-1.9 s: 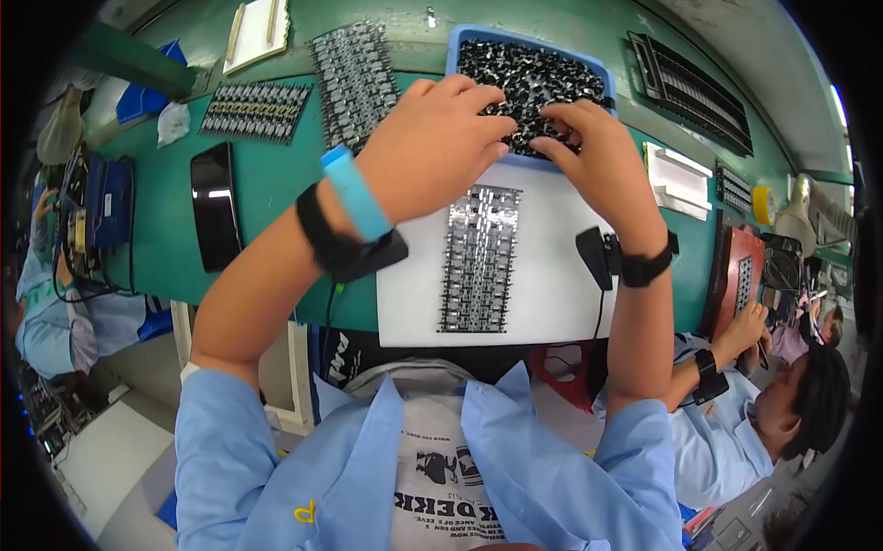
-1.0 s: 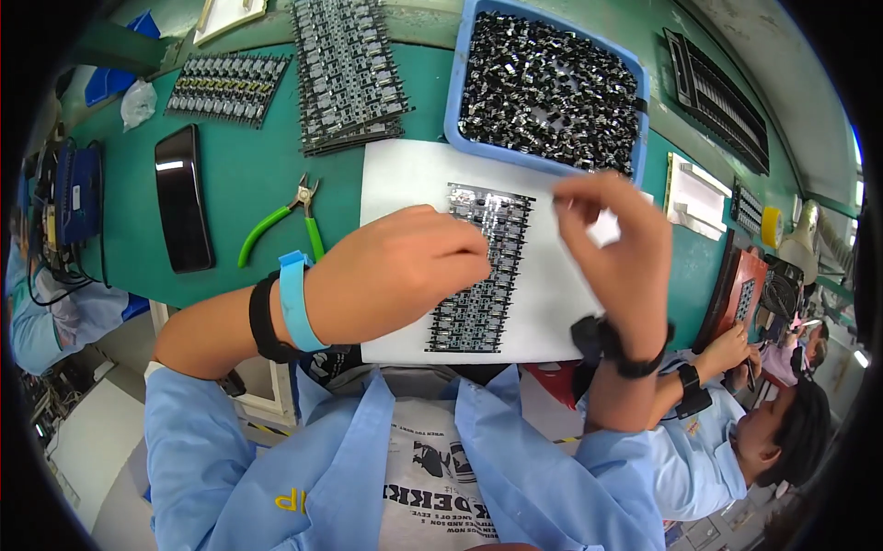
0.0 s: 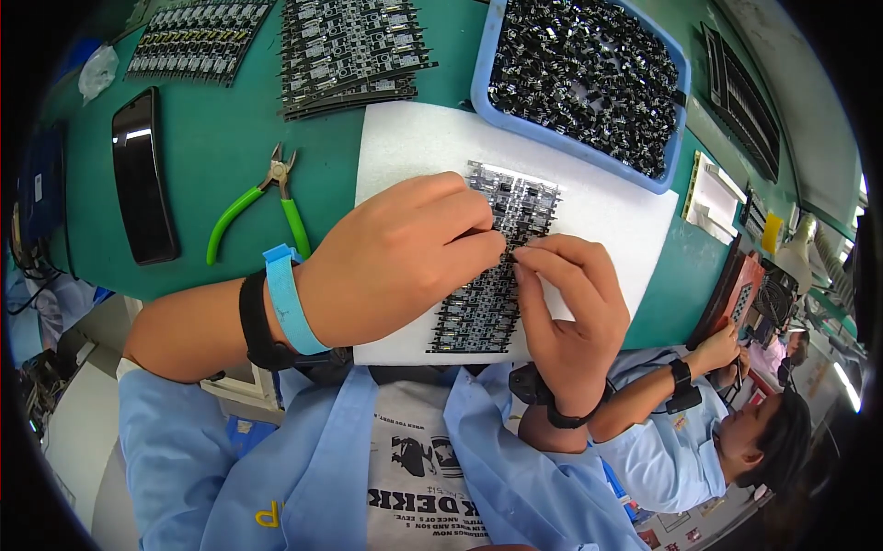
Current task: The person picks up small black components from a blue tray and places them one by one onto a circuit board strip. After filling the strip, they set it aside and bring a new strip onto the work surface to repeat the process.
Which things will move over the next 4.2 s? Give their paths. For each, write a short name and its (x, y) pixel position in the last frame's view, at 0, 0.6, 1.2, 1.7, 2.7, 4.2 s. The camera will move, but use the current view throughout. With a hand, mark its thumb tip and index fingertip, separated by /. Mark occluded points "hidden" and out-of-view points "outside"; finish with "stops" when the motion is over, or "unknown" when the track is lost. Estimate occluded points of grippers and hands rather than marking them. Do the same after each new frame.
left hand: (470, 263)/(488, 244) (473, 261)/(485, 247) (470, 263)/(484, 251) (525, 124)/(537, 102) (544, 114)/(563, 105) (468, 286)/(493, 277)
right hand: (517, 271)/(525, 253) (518, 259)/(527, 243) (521, 259)/(529, 242) (523, 255)/(525, 239) (540, 250)/(534, 237) (538, 257)/(545, 239)

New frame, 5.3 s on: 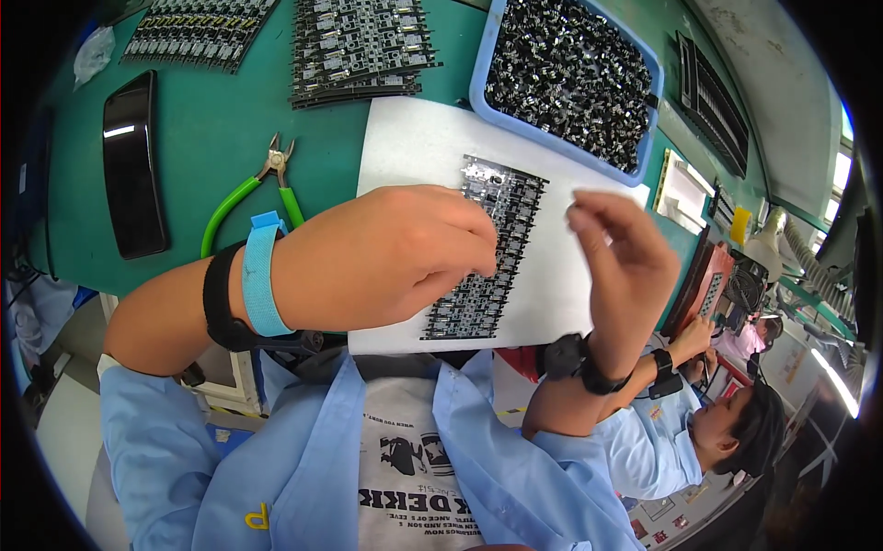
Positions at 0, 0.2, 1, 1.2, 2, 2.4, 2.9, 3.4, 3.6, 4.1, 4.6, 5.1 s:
small black component: (571, 209) (525, 253) (495, 255) (493, 257) (495, 260) (489, 258) (493, 259) hidden hidden hidden hidden hidden
small black component: hidden hidden hidden hidden hidden hidden hidden hidden hidden (583, 115) (574, 193) (500, 263)
left hand: (462, 277)/(479, 272) (458, 285)/(478, 281) (451, 272)/(480, 255) (450, 269)/(470, 252) (447, 263)/(468, 249) (449, 261)/(471, 250) (448, 263)/(474, 253) (459, 257)/(481, 235) (498, 172)/(532, 130) (503, 85)/(510, 73) (477, 199)/(511, 195) (459, 284)/(497, 263)
right hand: (568, 217)/(577, 192) (522, 267)/(530, 243) (498, 268)/(509, 249) (501, 268)/(508, 249) (494, 275)/(509, 253) (493, 271)/(503, 250) (503, 271)/(514, 252) (606, 140)/(610, 131) (588, 136)/(590, 131) (591, 125)/(592, 131) (572, 214)/(580, 190) (498, 288)/(501, 268)

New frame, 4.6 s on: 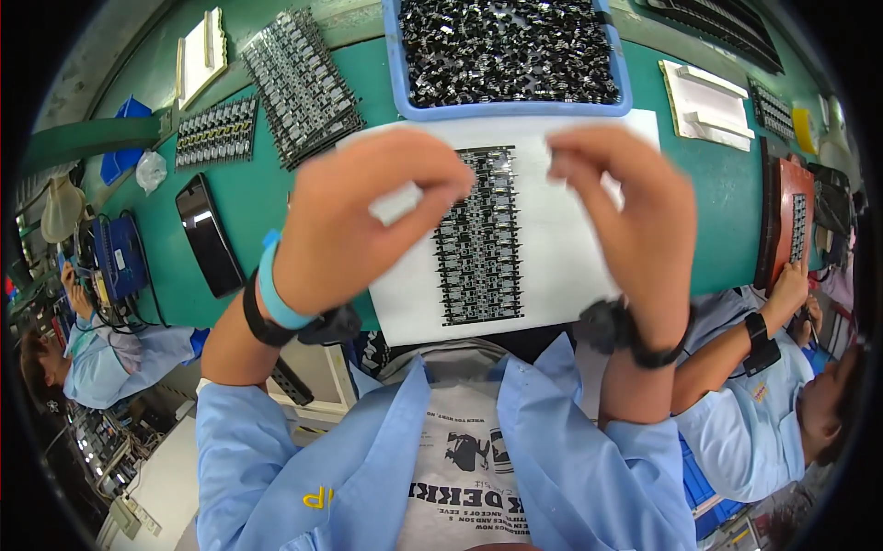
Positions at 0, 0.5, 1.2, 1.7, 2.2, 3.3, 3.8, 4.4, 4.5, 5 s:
small black component: (552, 152) (517, 246) (504, 258) (502, 257) (515, 246) hidden hidden hidden hidden hidden
left hand: (443, 190)/(463, 176) (476, 273)/(496, 244) (461, 277)/(473, 261) (465, 270)/(475, 249) (459, 280)/(473, 260) (473, 266)/(472, 255) (469, 265)/(474, 256) (463, 266)/(468, 257) (458, 266)/(468, 253) (449, 245)/(455, 233)
right hand: (561, 173)/(556, 146) (527, 272)/(512, 249) (518, 265)/(511, 246) (518, 265)/(508, 249) (527, 260)/(518, 240) (541, 80)/(541, 58) (526, 73)/(531, 65) (514, 69)/(520, 57) (513, 69)/(516, 61) (510, 69)/(510, 63)

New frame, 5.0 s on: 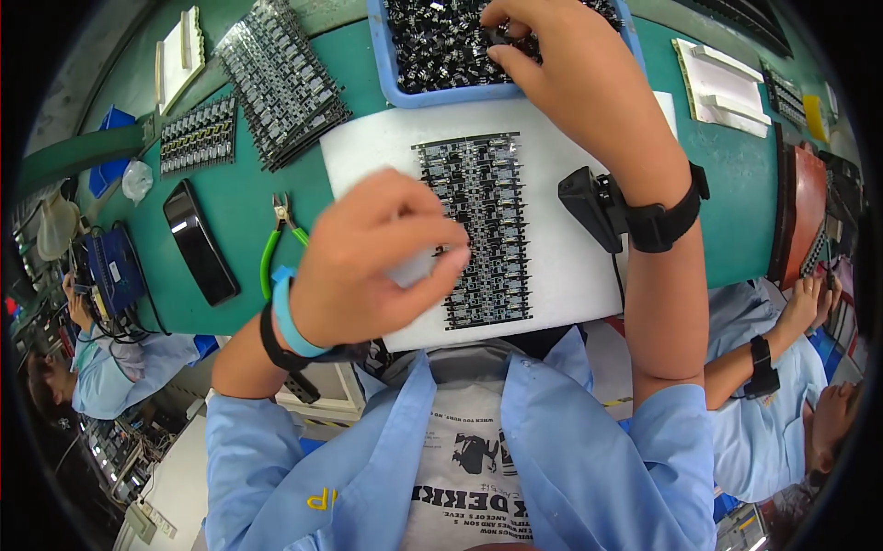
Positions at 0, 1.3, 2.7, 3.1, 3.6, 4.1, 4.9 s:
small black component: hidden hidden (533, 77) (541, 265) (502, 279) (515, 270) (505, 269)
left hand: (449, 244)/(455, 232) (462, 249)/(463, 237) (472, 290)/(471, 284) (471, 285)/(472, 268) (463, 288)/(470, 272) (459, 283)/(461, 270) (448, 279)/(459, 260)
right hand: (507, 47)/(506, 41) (482, 43)/(483, 27) (545, 104)/(546, 81) (540, 279)/(541, 257) (513, 283)/(509, 270) (527, 279)/(522, 263) (516, 278)/(515, 263)

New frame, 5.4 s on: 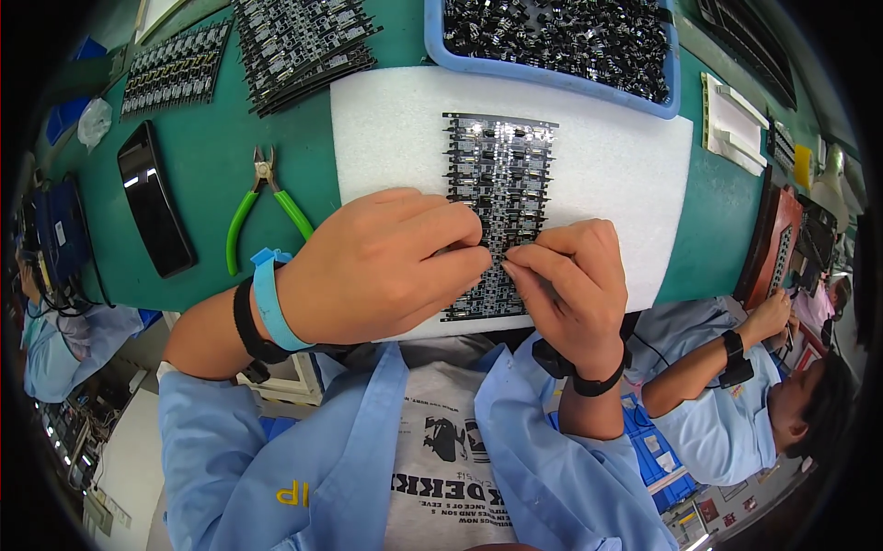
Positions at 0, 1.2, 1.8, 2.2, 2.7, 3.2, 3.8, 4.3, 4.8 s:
small black component: (504, 258) (496, 259) (481, 267) (487, 263) hidden hidden hidden hidden hidden
left hand: (454, 277)/(475, 262) (453, 275)/(469, 261) (449, 274)/(470, 255) (452, 270)/(472, 258) (452, 251)/(464, 240) (447, 245)/(463, 209) (453, 276)/(494, 267) (452, 289)/(490, 268) (458, 276)/(469, 263)
right hand: (512, 265)/(517, 253) (511, 267)/(512, 252) (489, 274)/(499, 260) (492, 277)/(504, 259) (502, 235)/(506, 218) (475, 250)/(485, 228) (576, 44)/(575, 35) (588, 31)/(586, 28) (584, 29)/(583, 27)

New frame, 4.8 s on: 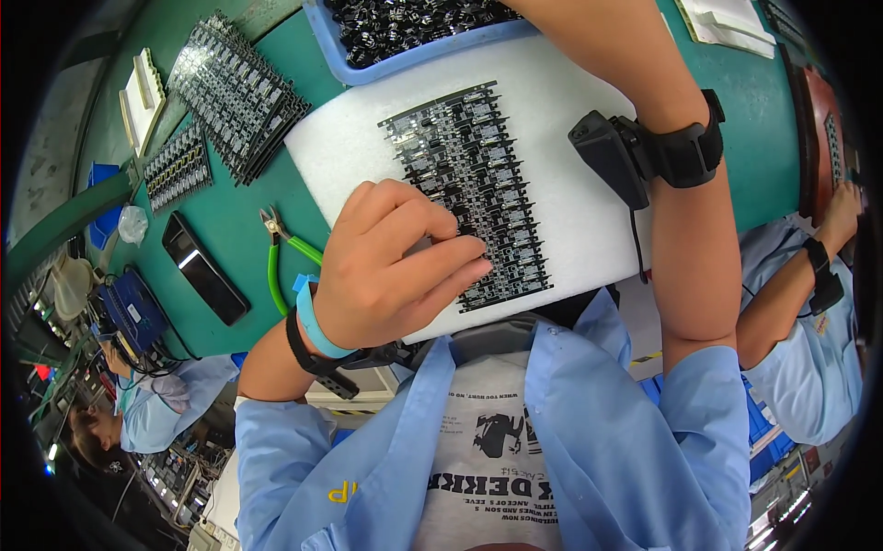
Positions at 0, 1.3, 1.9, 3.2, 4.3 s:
left hand: (471, 266)/(470, 251) (462, 257)/(466, 241) (399, 228)/(414, 211) (465, 262)/(474, 253) outside
right hand: outside outside (456, 242)/(417, 215) (596, 125)/(593, 94) outside

